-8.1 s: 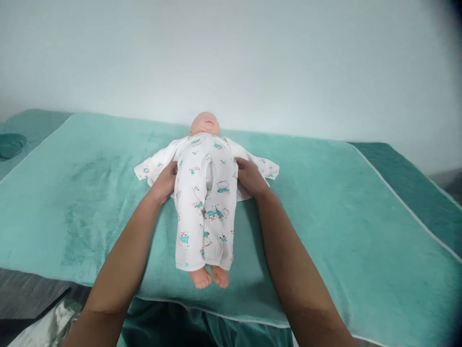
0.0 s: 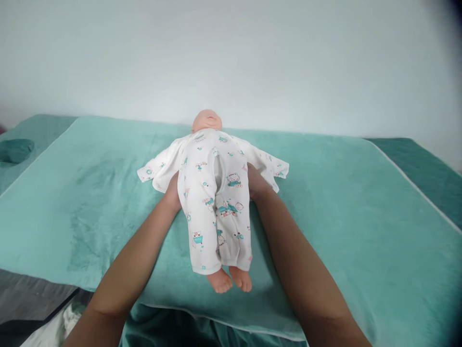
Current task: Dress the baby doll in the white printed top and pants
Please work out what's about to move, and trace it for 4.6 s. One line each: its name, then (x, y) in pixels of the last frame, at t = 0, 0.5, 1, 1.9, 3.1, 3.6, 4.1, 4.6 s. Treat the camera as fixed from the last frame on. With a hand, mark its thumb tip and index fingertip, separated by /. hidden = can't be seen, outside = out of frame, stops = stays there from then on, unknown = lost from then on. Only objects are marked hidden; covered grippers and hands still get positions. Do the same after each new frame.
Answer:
white printed baby pants: (216, 200) (209, 205) (215, 228) (228, 248) (227, 252) (227, 261) (231, 270) (233, 279)
left hand: (191, 170)/(197, 168) (177, 176)/(185, 171) (203, 280)/(199, 260) (202, 284)/(203, 279) (187, 291)/(196, 280) (217, 300)/(222, 283) (223, 285)/(222, 286) (201, 290)/(207, 288)
right hand: (225, 166)/(223, 165) (235, 179)/(232, 167) (237, 270)/(237, 255) (248, 280)/(247, 271) (207, 289)/(198, 291) (244, 289)/(242, 273) (241, 303)/(237, 309) (248, 297)/(247, 302)

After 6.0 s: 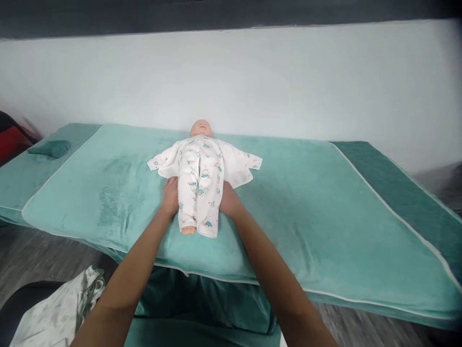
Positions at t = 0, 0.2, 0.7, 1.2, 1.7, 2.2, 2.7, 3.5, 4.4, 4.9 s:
white printed baby top: (234, 164) (233, 164) (232, 166) (222, 160) (213, 160) (201, 161) (200, 164) (201, 163) (201, 167) (199, 167)
left hand: (186, 187)/(187, 186) (182, 191)/(184, 193) (161, 175)/(159, 173) (161, 175)/(160, 175) (156, 174)/(153, 173) (185, 164)/(191, 161) (181, 187)/(187, 179) (181, 160)/(182, 158) (199, 135)/(199, 139) (195, 135)/(196, 137)
right hand: (209, 193)/(206, 186) (213, 194)/(210, 190) (249, 176)/(252, 173) (221, 155)/(218, 149) (217, 161)/(219, 169) (212, 168)/(221, 184) (212, 168)/(220, 184) (227, 151)/(226, 162) (207, 147)/(207, 144) (205, 140)/(205, 143)

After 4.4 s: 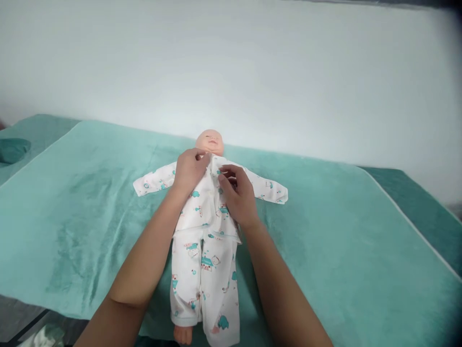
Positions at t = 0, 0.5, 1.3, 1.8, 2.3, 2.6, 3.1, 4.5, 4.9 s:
right hand: (221, 176)/(221, 169) (216, 161)/(217, 166) (215, 157)/(215, 160) (215, 159)/(217, 163) (213, 161)/(215, 164) (210, 159)/(211, 163) (212, 161)/(213, 157) (209, 158)/(213, 155) (214, 162)/(214, 154)

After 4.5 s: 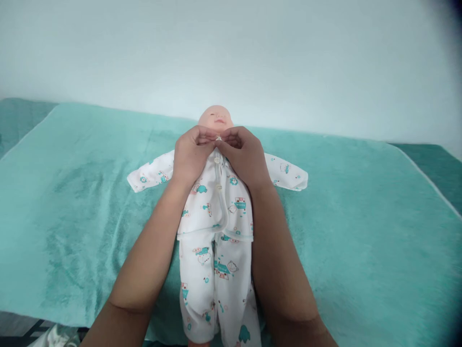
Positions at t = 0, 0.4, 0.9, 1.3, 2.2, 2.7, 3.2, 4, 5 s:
left hand: (215, 143)/(216, 137) (216, 143)/(214, 134) (216, 142)/(214, 133) (215, 140)/(212, 132) (218, 143)/(218, 119) (218, 142)/(211, 116) (212, 143)/(209, 118) (205, 142)/(217, 142) (203, 142)/(220, 141)
right hand: (217, 144)/(222, 139) (223, 148)/(223, 137) (221, 150)/(220, 140) (222, 147)/(224, 138) (218, 154)/(213, 142) (219, 156)/(209, 141) (226, 144)/(222, 136) (233, 146)/(223, 142) (229, 140)/(223, 137)

